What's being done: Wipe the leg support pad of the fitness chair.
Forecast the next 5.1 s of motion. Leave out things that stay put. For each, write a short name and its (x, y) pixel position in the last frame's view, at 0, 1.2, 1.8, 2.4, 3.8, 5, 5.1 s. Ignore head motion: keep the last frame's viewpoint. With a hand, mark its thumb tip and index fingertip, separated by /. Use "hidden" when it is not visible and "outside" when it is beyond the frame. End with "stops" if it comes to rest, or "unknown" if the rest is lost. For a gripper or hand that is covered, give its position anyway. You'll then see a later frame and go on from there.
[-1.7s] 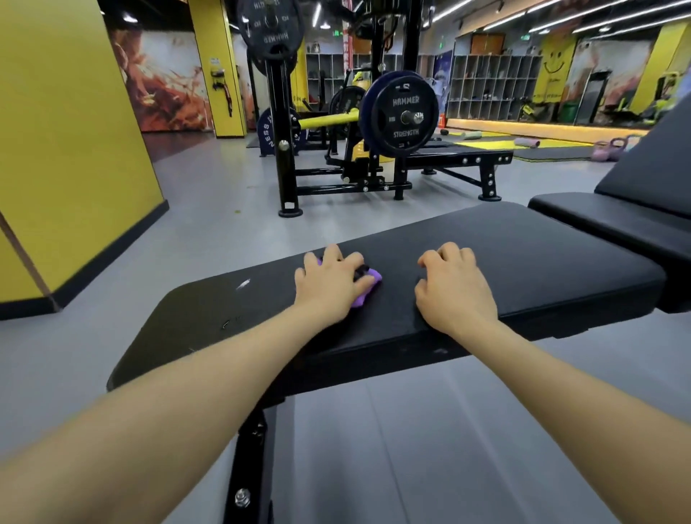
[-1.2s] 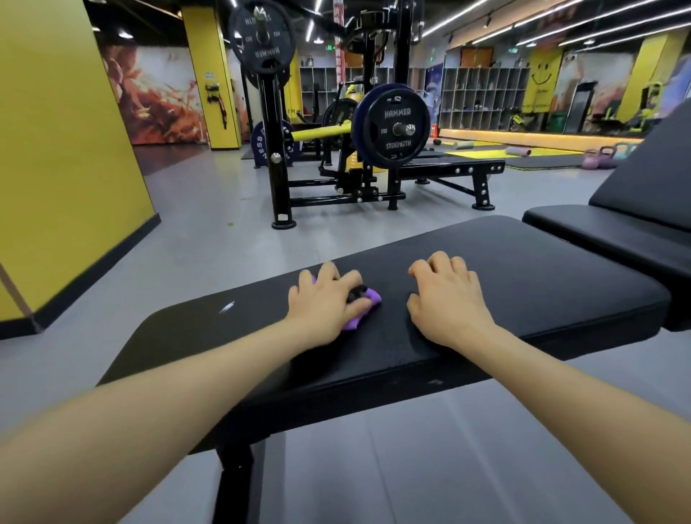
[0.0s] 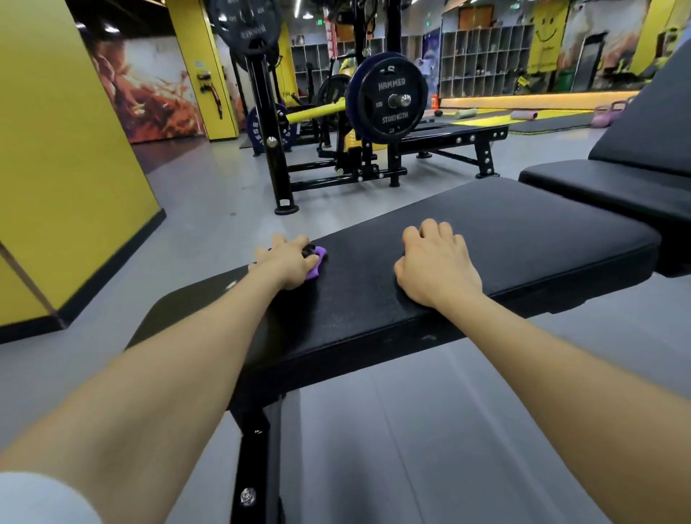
purple and grey cleaning cloth: (313, 259) (303, 280) (260, 278) (260, 263) (221, 300) (209, 310) (206, 313)
left hand: (314, 253)/(305, 255) (248, 250)/(305, 270) (199, 301)/(203, 288) (202, 302)/(209, 286) (200, 304)/(208, 286) (170, 322)/(176, 317) (160, 331)/(167, 315)
right hand: (404, 251)/(410, 243) (296, 286)/(297, 264) (268, 282)/(254, 270) (259, 268)/(253, 254) (225, 301)/(213, 286) (213, 316)/(202, 295) (211, 317)/(199, 296)

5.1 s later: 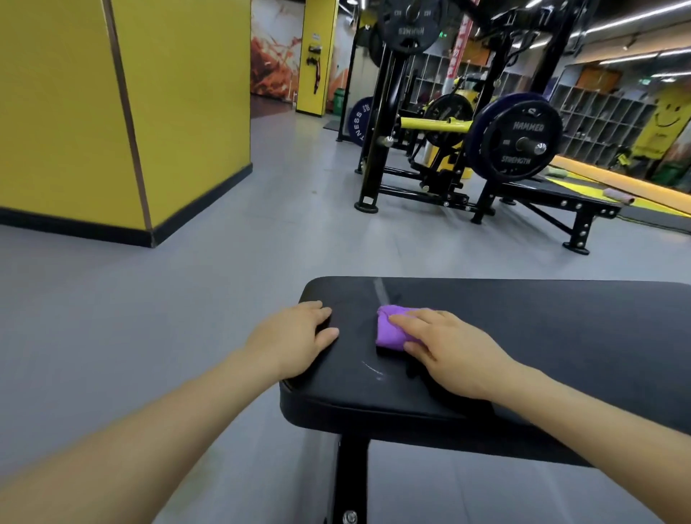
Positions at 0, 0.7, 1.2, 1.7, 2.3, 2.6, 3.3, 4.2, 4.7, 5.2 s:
purple and grey cleaning cloth: (393, 327) (363, 303) (354, 308) (354, 313) (351, 312) (328, 278) (326, 279) (317, 319) (297, 292) (309, 356)
left hand: (337, 325)/(333, 306) (336, 325)/(333, 298) (338, 327)/(334, 298) (336, 327)/(333, 299) (337, 326)/(334, 299) (337, 324)/(334, 298) (338, 325)/(334, 299) (317, 341)/(319, 320) (301, 345)/(295, 338) (319, 398)/(300, 351)
right hand: (402, 335)/(385, 305) (370, 307)/(359, 280) (363, 315)/(350, 288) (363, 321)/(348, 294) (360, 319)/(346, 292) (337, 279)/(331, 268) (338, 282)/(331, 268) (326, 329)/(307, 302) (306, 291)/(298, 276) (322, 358)/(299, 331)

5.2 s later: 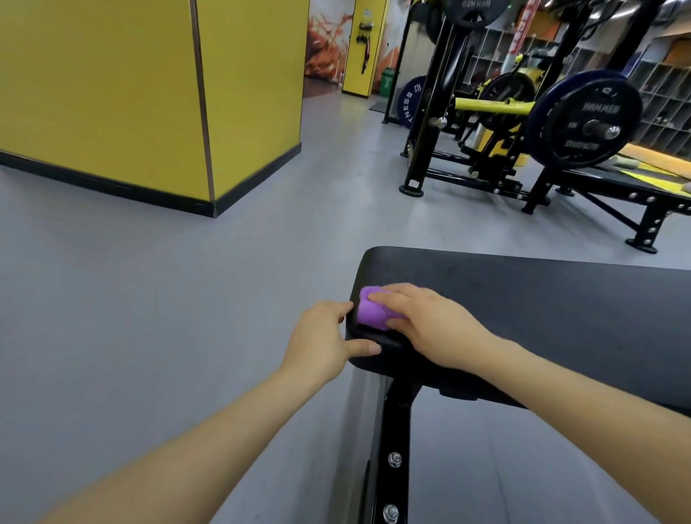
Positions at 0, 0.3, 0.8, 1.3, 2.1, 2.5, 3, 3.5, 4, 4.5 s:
purple and grey cleaning cloth: (374, 309) (371, 258) (363, 264) (437, 357) (422, 307) (480, 346) (494, 342) (490, 312) (505, 303) outside
left hand: (382, 345)/(364, 306) (378, 344)/(350, 303) (382, 347)/(361, 320) (400, 363)/(388, 316) (397, 351)/(392, 317) (397, 350)/(391, 320) (419, 352)/(404, 323) (463, 356)/(458, 334) (459, 356)/(457, 335) (640, 389)/(640, 370)
right hand: (386, 312)/(365, 287) (380, 263)/(372, 247) (372, 264)/(367, 249) (443, 375)/(414, 340) (433, 307)/(416, 285) (494, 355)/(474, 322) (510, 352)/(492, 321) (508, 319)/(492, 294) (523, 310)/(511, 288) outside

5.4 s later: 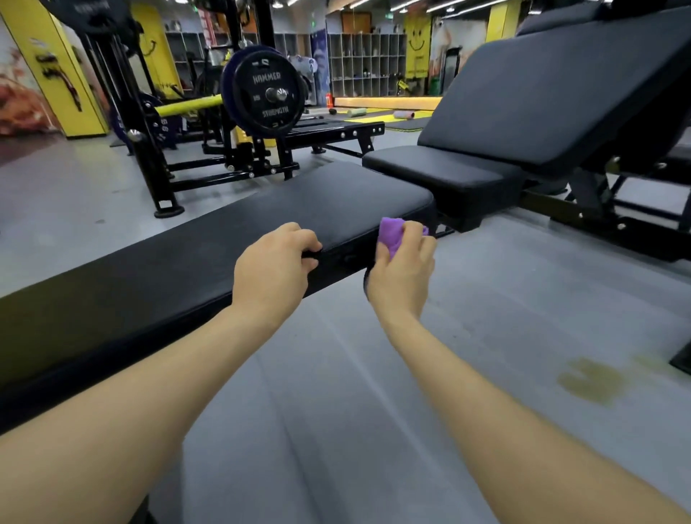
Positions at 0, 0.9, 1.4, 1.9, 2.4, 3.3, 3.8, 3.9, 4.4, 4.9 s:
purple and grey cleaning cloth: (394, 234) (391, 227) (396, 234) (355, 241) (373, 240) (341, 257) (336, 258) (336, 260) (286, 283) (252, 294)
left hand: (310, 248)/(316, 238) (310, 250)/(318, 234) (246, 289)/(262, 262) (243, 294)/(263, 267) (243, 294)/(264, 270) (245, 295)/(264, 271) (246, 295)/(264, 265) (248, 296)/(263, 264) (148, 350)/(158, 312) (147, 348)/(162, 313)
right hand: (387, 241)/(400, 232) (385, 234)/(399, 222) (396, 241)/(405, 227) (354, 249)/(360, 235) (371, 249)/(380, 231) (343, 270)/(347, 247) (328, 271)/(345, 245) (325, 275)/(344, 245) (285, 296)/(288, 271) (257, 311)/(253, 288)

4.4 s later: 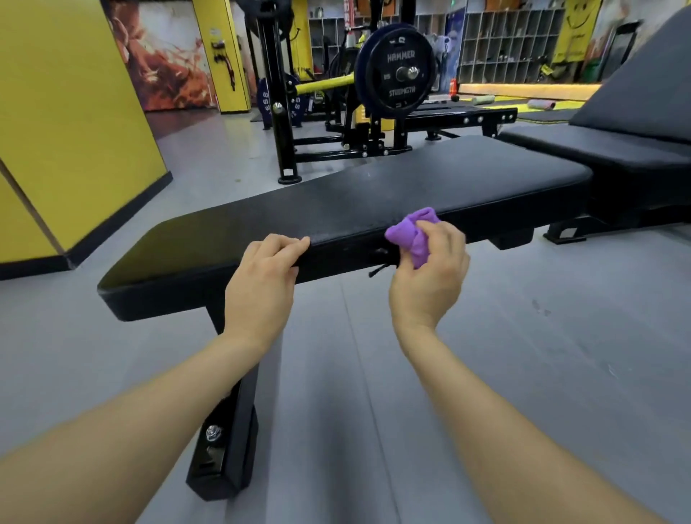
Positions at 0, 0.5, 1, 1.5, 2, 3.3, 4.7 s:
purple and grey cleaning cloth: (411, 234) (380, 238) (397, 237) (387, 243) (403, 245) (287, 272) (227, 285)
left hand: (291, 266)/(303, 237) (290, 264)/(305, 238) (290, 262)/(305, 240) (291, 260)/(304, 239) (289, 262)/(304, 241) (243, 293)/(255, 254) (126, 301)/(133, 275)
right hand: (408, 247)/(416, 223) (381, 255)/(382, 232) (401, 259)/(399, 237) (391, 265)/(391, 242) (403, 266)/(406, 243) (299, 289)/(287, 262) (228, 304)/(224, 278)

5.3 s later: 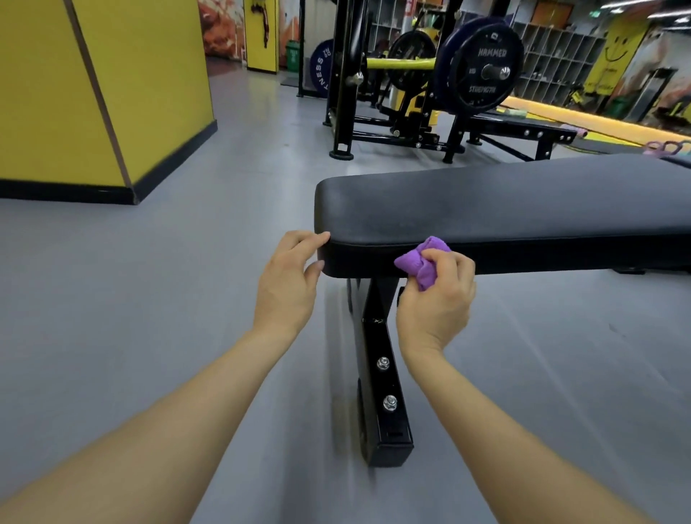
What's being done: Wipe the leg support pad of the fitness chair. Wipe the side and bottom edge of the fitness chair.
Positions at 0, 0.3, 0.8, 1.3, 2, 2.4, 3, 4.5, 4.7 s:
purple and grey cleaning cloth: (420, 261) (334, 266) (274, 249) (288, 189) outside outside outside outside outside
left hand: (316, 259)/(325, 230) (306, 262)/(321, 235) (235, 269)/(237, 243) (247, 213)/(244, 204) outside outside outside outside outside
right hand: (415, 276)/(423, 255) (330, 276)/(331, 257) (275, 255)/(279, 233) (284, 183)/(293, 173) outside outside outside outside outside

